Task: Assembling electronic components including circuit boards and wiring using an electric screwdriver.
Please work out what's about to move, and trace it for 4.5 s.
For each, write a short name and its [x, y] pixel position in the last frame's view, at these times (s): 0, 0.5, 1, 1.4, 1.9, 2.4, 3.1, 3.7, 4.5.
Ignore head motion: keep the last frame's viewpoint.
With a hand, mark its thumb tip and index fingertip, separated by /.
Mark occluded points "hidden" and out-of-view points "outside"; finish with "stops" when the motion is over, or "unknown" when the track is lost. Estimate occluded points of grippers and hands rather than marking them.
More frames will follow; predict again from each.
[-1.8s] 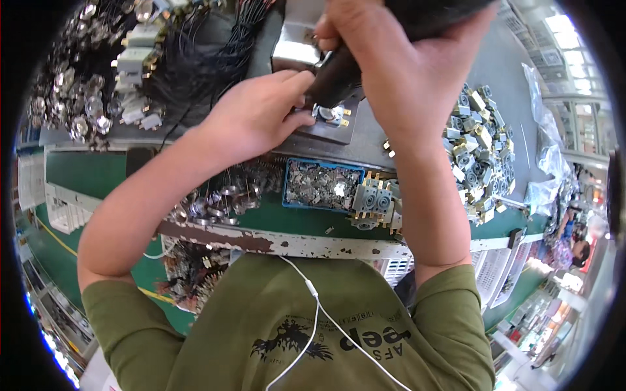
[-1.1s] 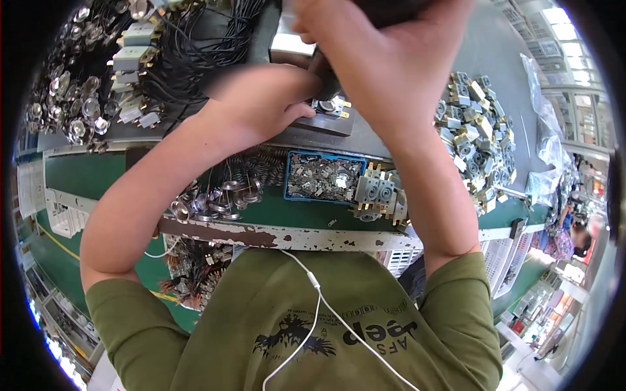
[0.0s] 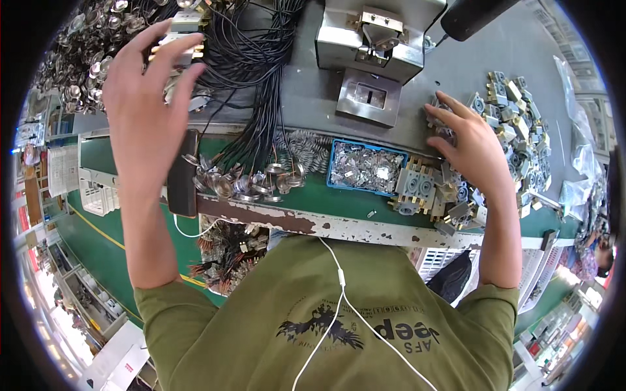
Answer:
gray thermostat housing with brass tabs: [439, 113] [422, 108] [404, 103] [366, 90] [366, 91] [368, 92] stops
metal sensor disc with black lead: hidden hidden hidden hidden hidden hidden [280, 171] [348, 185] [418, 157]
small coil spring: hidden hidden hidden hidden [333, 113] [339, 94] [251, 76] hidden hidden
left hand: [186, 64]/[188, 36] [336, 168]/[341, 164] [344, 170]/[353, 159] [342, 167]/[349, 154] [330, 125]/[328, 105] [322, 98]/[320, 88] [252, 85]/[257, 68] [284, 71]/[298, 57] [361, 97]/[362, 88]
right hand: [440, 134]/[430, 108] [434, 127]/[420, 87] [416, 123]/[409, 71] [381, 107]/[369, 88] [381, 109]/[372, 90] [346, 110]/[345, 88] [289, 157]/[285, 139] [329, 179]/[321, 136] [392, 166]/[394, 123]

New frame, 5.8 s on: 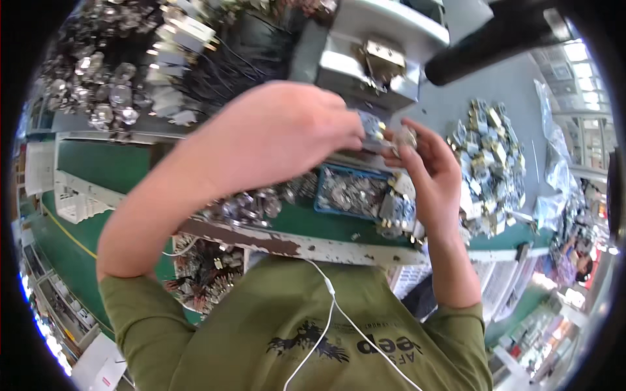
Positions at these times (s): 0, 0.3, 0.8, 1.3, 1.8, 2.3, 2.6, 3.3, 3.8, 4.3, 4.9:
black electric screwdriver: [499, 41] [499, 41] [499, 41] [499, 41] [499, 41] [471, 63] [504, 88] [499, 45] [494, 40] [485, 49] [498, 85]
metal sensor disc with black lead: [404, 140] [411, 127] [384, 148] [364, 159] [372, 150] [365, 122] stops
left hand: [342, 148]/[345, 135] [358, 150]/[366, 143] [336, 151]/[337, 141] [340, 165]/[336, 149] [344, 158]/[375, 131] [346, 126]/[360, 110] [348, 127]/[362, 109] [349, 129]/[362, 113] [350, 133]/[365, 116] [349, 133]/[366, 115] [348, 129]/[361, 110]
right hand: [402, 148]/[396, 122] [432, 135]/[418, 105] [382, 162]/[378, 125] [368, 174]/[357, 148] [389, 151]/[392, 112] [527, 3]/outside [503, 3]/[505, 4] outside outside [471, 3]/[510, 2] [474, 39]/[480, 36]

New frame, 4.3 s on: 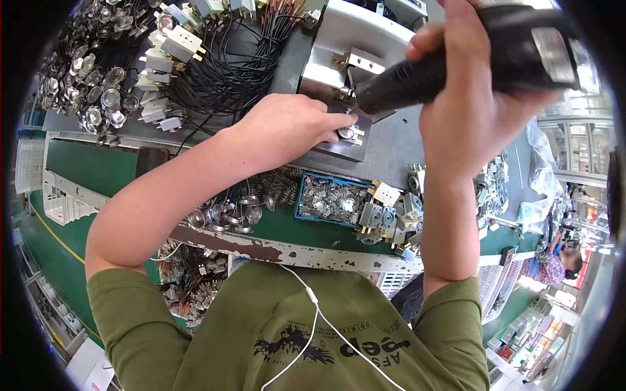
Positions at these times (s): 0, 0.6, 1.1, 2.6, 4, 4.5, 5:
black electric screwdriver: [465, 59] [476, 91] [463, 85] [486, 61] [443, 75] [403, 53] [414, 64]
left hand: [330, 142]/[347, 124] [329, 138]/[342, 118] [329, 137]/[343, 118] [323, 206]/[328, 200] [318, 137]/[318, 129] [321, 135]/[320, 126] [329, 130]/[323, 112]
right hand: [452, 14]/[493, 12] [453, 50]/[460, 47] [406, 45]/[446, 39] [518, 35]/[515, 28] [458, 14]/[512, 8] outside [328, 24]/outside

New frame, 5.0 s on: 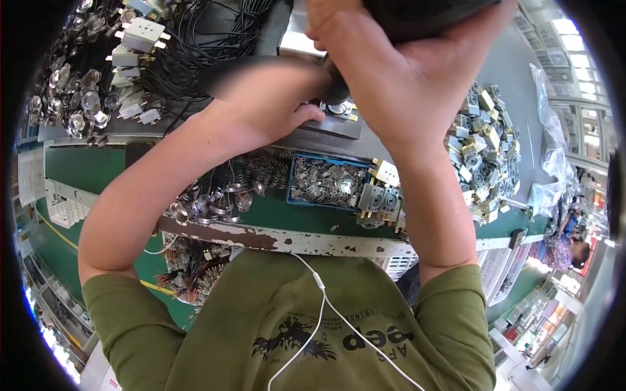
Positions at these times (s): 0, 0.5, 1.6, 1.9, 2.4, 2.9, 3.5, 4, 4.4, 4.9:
black electric screwdriver: [401, 20] [474, 47] [379, 49] stops
gray thermostat housing with brass tabs: [338, 109] [335, 123] hidden hidden [152, 18] stops
gray thermostat housing with brass tabs: hidden hidden [411, 88] [402, 133] [385, 132] [335, 109] stops
metal sensor disc with black lead: [336, 108] [335, 121] hidden hidden hidden hidden hidden hidden hidden hidden
small coil spring: hidden hidden hidden hidden hidden [310, 152] [336, 171] [332, 186] [332, 203] [335, 220]
left hand: [319, 107]/[312, 88] [312, 133]/[335, 112] [283, 159]/[285, 150] [308, 186]/[316, 181] [324, 188]/[327, 183] [310, 162]/[320, 146] [328, 171]/[328, 159] [320, 194]/[324, 172] [315, 212]/[324, 196] [305, 228]/[319, 220]

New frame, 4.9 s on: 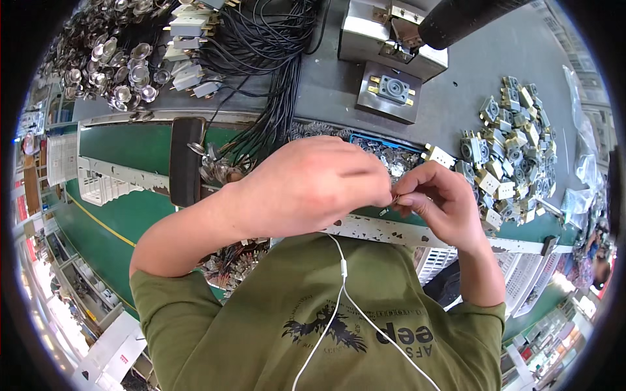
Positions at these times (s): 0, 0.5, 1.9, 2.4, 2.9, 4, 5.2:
metal sensor disc with black lead: hidden hidden [304, 164] [298, 177] [312, 177] [323, 176] hidden
small coil spring: [393, 198] [385, 179] hidden hidden hidden hidden hidden
left hand: [364, 203]/[379, 196] [366, 179]/[375, 171] [274, 21]/[265, 15] [271, 24]/[255, 18] [286, 82]/[282, 74] [268, 176]/[285, 176] [388, 90]/[391, 78]
right hand: [403, 198]/[403, 191] [397, 173]/[394, 170] [279, 97]/[282, 103] [291, 106]/[296, 114] [305, 127]/[306, 131] [311, 132]/[306, 121] [406, 150]/[402, 130]

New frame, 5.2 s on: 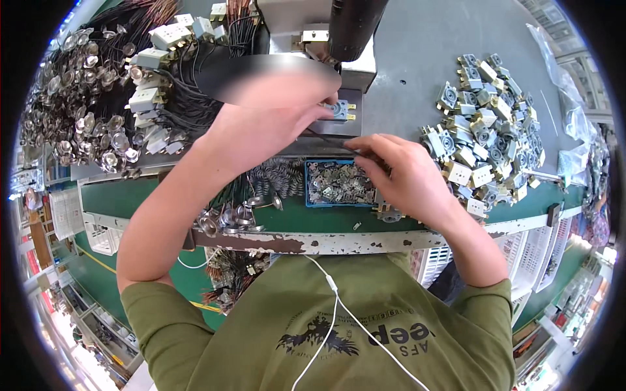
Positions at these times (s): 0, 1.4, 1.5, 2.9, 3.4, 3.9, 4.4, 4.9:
metal sensor disc with black lead: hidden [365, 136] [364, 135] [374, 127] [370, 126] [367, 129] [348, 154] [324, 187]
left hand: [326, 112]/[326, 99] [296, 137]/[309, 123] [294, 136]/[307, 123] [317, 138]/[311, 128] [320, 135]/[305, 127] [301, 146]/[310, 132] [321, 163]/[310, 144] [307, 192]/[327, 174]
right hand: [361, 162]/[352, 144] [365, 138]/[344, 123] [365, 137]/[342, 123] [384, 123]/[377, 101] [375, 123]/[367, 106] [374, 124]/[355, 111] [352, 155]/[350, 123] [361, 140]/[355, 101]

